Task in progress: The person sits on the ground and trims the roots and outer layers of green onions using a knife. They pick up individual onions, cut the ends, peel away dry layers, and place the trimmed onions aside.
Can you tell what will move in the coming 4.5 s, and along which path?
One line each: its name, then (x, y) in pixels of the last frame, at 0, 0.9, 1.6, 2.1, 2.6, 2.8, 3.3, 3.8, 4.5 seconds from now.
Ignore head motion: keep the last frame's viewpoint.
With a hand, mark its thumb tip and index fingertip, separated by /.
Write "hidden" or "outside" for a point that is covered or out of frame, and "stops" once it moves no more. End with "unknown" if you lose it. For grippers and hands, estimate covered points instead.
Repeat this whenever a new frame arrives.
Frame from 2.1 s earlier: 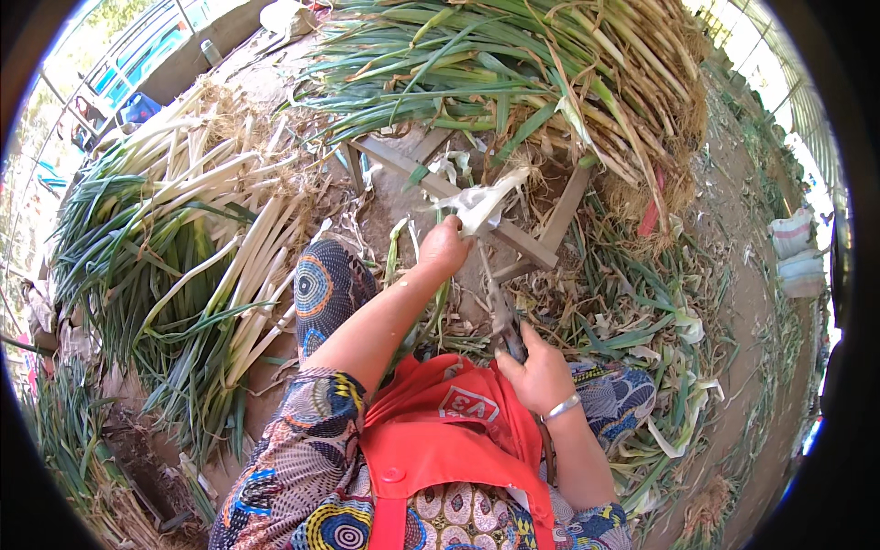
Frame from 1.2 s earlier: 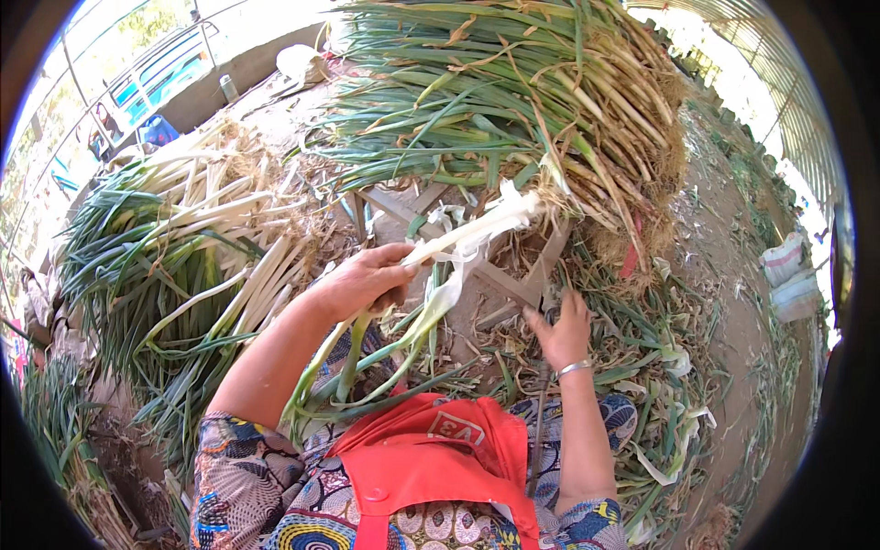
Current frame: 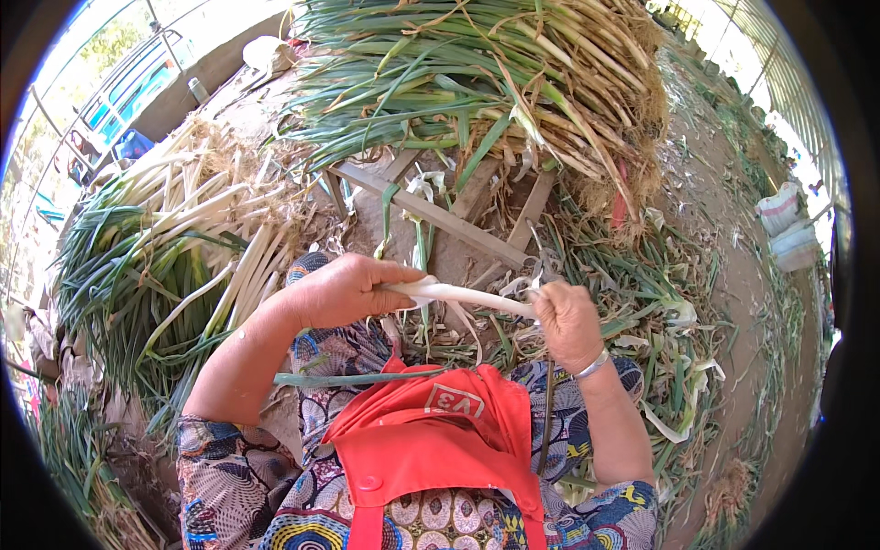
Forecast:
metal air gun with hose: (546, 272) (546, 272) (561, 262) (655, 223) (668, 234) (672, 239) (695, 246) (698, 252) (513, 338)
slender green onion: (426, 291) (369, 309) (198, 214) (187, 299) stops
thick green onion: hidden hidden hidden (557, 94) (554, 131) (551, 144) (479, 213) (462, 238) (437, 280)
thin green onion: hidden hidden hidden hidden hidden hidden (463, 156) (397, 227) (390, 222)
left hand: (405, 304)/(418, 275) (350, 326)/(354, 307) (243, 233)/(244, 213) (506, 133)/(513, 116) (545, 124)/(556, 108) (537, 131)/(549, 117) (463, 204)/(463, 195) (456, 270)/(439, 256) (433, 310)/(413, 287)
right hand: (539, 296)/(544, 297) (610, 277)/(611, 286) (552, 306)/(546, 300) (610, 302)/(579, 276) (620, 318)/(598, 295) (614, 314)/(598, 289) (629, 293)/(615, 267) (666, 282)/(641, 257) (483, 394)/(493, 378)

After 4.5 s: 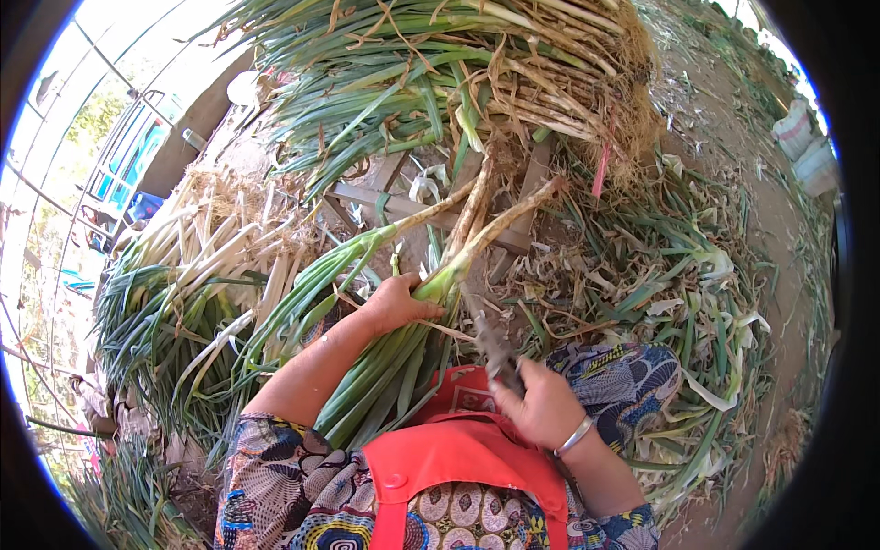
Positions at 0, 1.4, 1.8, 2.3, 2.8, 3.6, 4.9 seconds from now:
metal air gun with hose: (495, 346) (562, 244) (565, 245) (537, 282) (501, 295) (493, 249) (497, 274)
thick green onion: (440, 283) (459, 294) (458, 296) (440, 300) stops
thin green onion: (374, 239) (374, 239) (374, 239) (374, 239) (394, 251) (398, 265) (388, 260)
left hand: (442, 314)/(422, 293) (462, 328)/(437, 290) (462, 327)/(440, 293) (427, 291)/(419, 282) (407, 265)/(393, 256) (411, 270)/(399, 261) (390, 283)/(386, 257)
right hand: (495, 396)/(507, 377) (547, 261)/(565, 272) (550, 271)/(570, 279) (526, 306)/(546, 311) (491, 328)/(505, 324) (485, 278)/(510, 276) (482, 312)/(506, 311)

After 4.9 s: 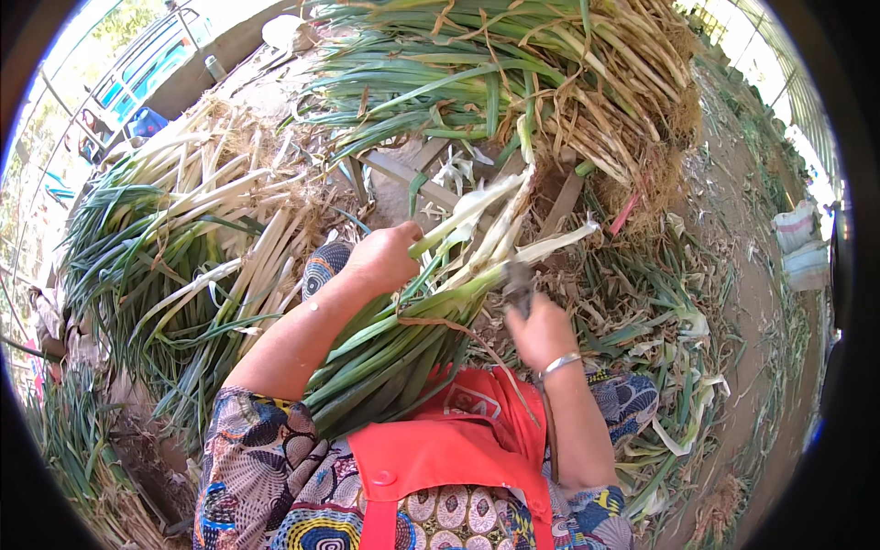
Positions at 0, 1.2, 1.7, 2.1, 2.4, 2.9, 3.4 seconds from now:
metal air gun with hose: (518, 285) (568, 341) hidden hidden hidden hidden hidden
thick green onion: (467, 293) (441, 309) (166, 267) (339, 239) (373, 263) (385, 312) (398, 304)
thin green onion: (424, 245) (390, 254) stops
left hand: (413, 268)/(412, 241) (419, 328)/(417, 302) (179, 329)/(178, 261) (333, 289)/(335, 257) (354, 328)/(364, 277) (351, 339)/(363, 321) (363, 331)/(369, 300)
right hand: (504, 318)/(522, 322) (555, 359)/(565, 367) (535, 328)/(535, 323) (538, 291)/(529, 288) (603, 229)/(592, 200) (578, 306)/(570, 298) (675, 301)/(680, 291)

